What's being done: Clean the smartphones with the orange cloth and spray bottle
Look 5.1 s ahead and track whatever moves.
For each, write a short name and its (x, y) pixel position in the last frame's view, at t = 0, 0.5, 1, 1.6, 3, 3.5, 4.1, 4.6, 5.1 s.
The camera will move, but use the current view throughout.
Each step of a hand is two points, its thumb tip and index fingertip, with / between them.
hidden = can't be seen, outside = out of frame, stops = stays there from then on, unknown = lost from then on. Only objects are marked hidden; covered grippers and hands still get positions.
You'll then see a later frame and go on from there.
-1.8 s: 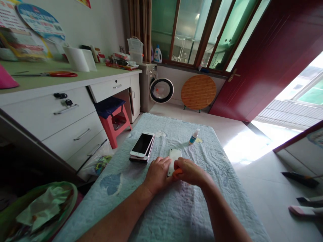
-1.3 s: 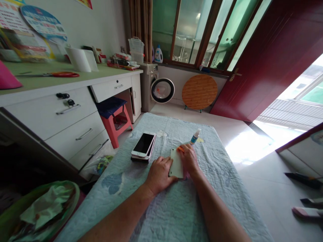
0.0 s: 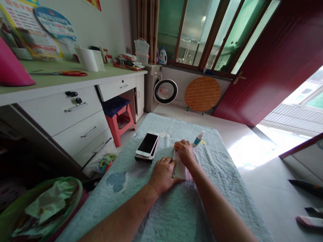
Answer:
orange cloth: (177, 146) (174, 154) (174, 151) (185, 151) (186, 167) (189, 172) (179, 160) (183, 163) (177, 155)
left hand: (182, 181)/(177, 167) (183, 181)/(177, 165) (183, 181)/(177, 166) (183, 181)/(176, 167) (183, 180)/(176, 167) (183, 180)/(178, 166) (182, 180)/(177, 155) (181, 180)/(177, 164) (179, 179)/(176, 153)
right hand: (176, 146)/(174, 147) (174, 153)/(171, 154) (175, 150)/(172, 151) (184, 150)/(184, 151) (187, 166)/(188, 171) (186, 164)/(187, 167) (178, 160)/(176, 162) (181, 162)/(179, 164) (176, 154)/(173, 156)

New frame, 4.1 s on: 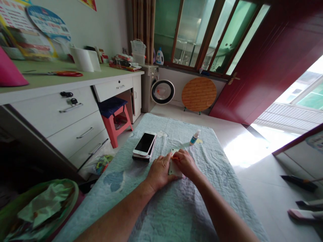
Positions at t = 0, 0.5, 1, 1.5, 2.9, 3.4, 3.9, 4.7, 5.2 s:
orange cloth: (176, 159) (180, 161) (174, 154) (172, 170) (178, 173) (180, 178) (172, 175) (170, 175) (180, 177)
white smartphone: (175, 164) (176, 163) (175, 164) (177, 158) (177, 162) (177, 161) (177, 157) (177, 157) (176, 160)
left hand: (179, 177)/(174, 154) (178, 178)/(174, 162) (176, 177)/(173, 152) (169, 178)/(173, 149) (171, 168)/(178, 163) (172, 168)/(178, 160) stops
right hand: (175, 158)/(173, 161) (178, 160)/(176, 163) (173, 153)/(170, 154) (168, 173)/(168, 173) (181, 177)/(178, 181) (180, 176)/(178, 175) (171, 172)/(169, 170) (171, 173)/(169, 171) (181, 174)/(179, 176)

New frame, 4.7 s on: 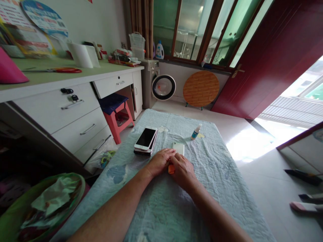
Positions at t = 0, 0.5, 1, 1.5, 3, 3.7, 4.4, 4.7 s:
orange cloth: (172, 169) (181, 171) (178, 169) (185, 155) (177, 159) (175, 161) (183, 148) (181, 156)
left hand: (175, 161)/(180, 154) (173, 161)/(178, 154) (174, 160)/(179, 154) (175, 169)/(179, 153) (178, 169)/(177, 152) (180, 169)/(177, 150) (176, 170)/(176, 153) (177, 170)/(177, 153)
right hand: (172, 166)/(170, 164) (182, 168)/(181, 169) (176, 166)/(175, 170) (184, 153)/(181, 155) (178, 161)/(174, 163) (175, 166)/(174, 170) (184, 148)/(181, 147) (182, 158)/(179, 159)

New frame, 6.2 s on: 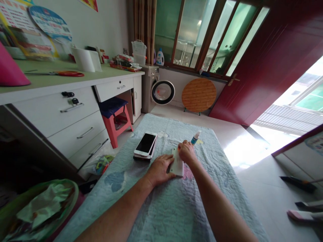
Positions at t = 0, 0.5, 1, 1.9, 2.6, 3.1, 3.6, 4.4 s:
orange cloth: (180, 147) (177, 150) (174, 169) (176, 151) (180, 175) (181, 153) (179, 163) (190, 177)
left hand: (176, 177)/(177, 160) (177, 177)/(178, 160) (176, 175)/(175, 153) (178, 178)/(177, 158) stops
right hand: (180, 148)/(178, 150) (178, 149)/(176, 151) (174, 165)/(172, 170) (178, 150)/(174, 152) (181, 172)/(179, 178) (182, 151)/(178, 152) (180, 162)/(177, 165) (191, 174)/(187, 175)

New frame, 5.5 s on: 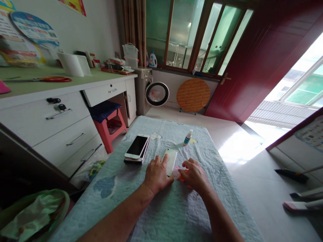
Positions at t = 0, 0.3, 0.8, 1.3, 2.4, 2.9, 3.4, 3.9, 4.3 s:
orange cloth: (183, 179) (185, 176) (188, 184) stops
white smartphone: (170, 162) (170, 162) (169, 158) (183, 156) (206, 157) stops
left hand: (173, 175)/(167, 156) (170, 176)/(166, 154) (170, 166)/(164, 154) (183, 167)/(181, 160) (179, 174)/(180, 163) (179, 174)/(180, 163) (179, 175)/(179, 164) (175, 173)/(177, 162) (168, 165)/(172, 156)
right hand: (181, 170)/(182, 169) (185, 175)/(183, 174) (181, 162)/(179, 165) (181, 160)/(181, 154) (201, 161)/(211, 155) stops

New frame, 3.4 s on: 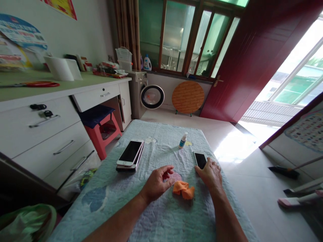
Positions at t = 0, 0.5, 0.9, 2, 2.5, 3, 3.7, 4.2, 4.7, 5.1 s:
orange cloth: (184, 190) (184, 190) (184, 190) (184, 190) (184, 190) (184, 190) (184, 190) (184, 190) (184, 188) (171, 174)
white smartphone: (130, 152) (130, 152) (130, 152) (133, 150) (134, 151) (135, 151) (150, 152) (161, 161) (162, 164) (165, 166)
left hand: (174, 181)/(175, 169) (170, 179)/(172, 167) (162, 171)/(167, 162) (141, 158)/(132, 145) (137, 156)/(128, 146) (138, 156)/(127, 144) (150, 160)/(143, 144) (162, 169)/(157, 154) (167, 177)/(159, 156) (171, 181)/(164, 158)
right hand: (198, 166)/(208, 159) (198, 166)/(208, 159) (197, 166)/(208, 158) (194, 161)/(201, 153) (175, 171)/(176, 165) (174, 172)/(175, 170) (175, 172)/(175, 170) (178, 181)/(181, 174) (182, 180)/(177, 178) (171, 163)/(171, 164)

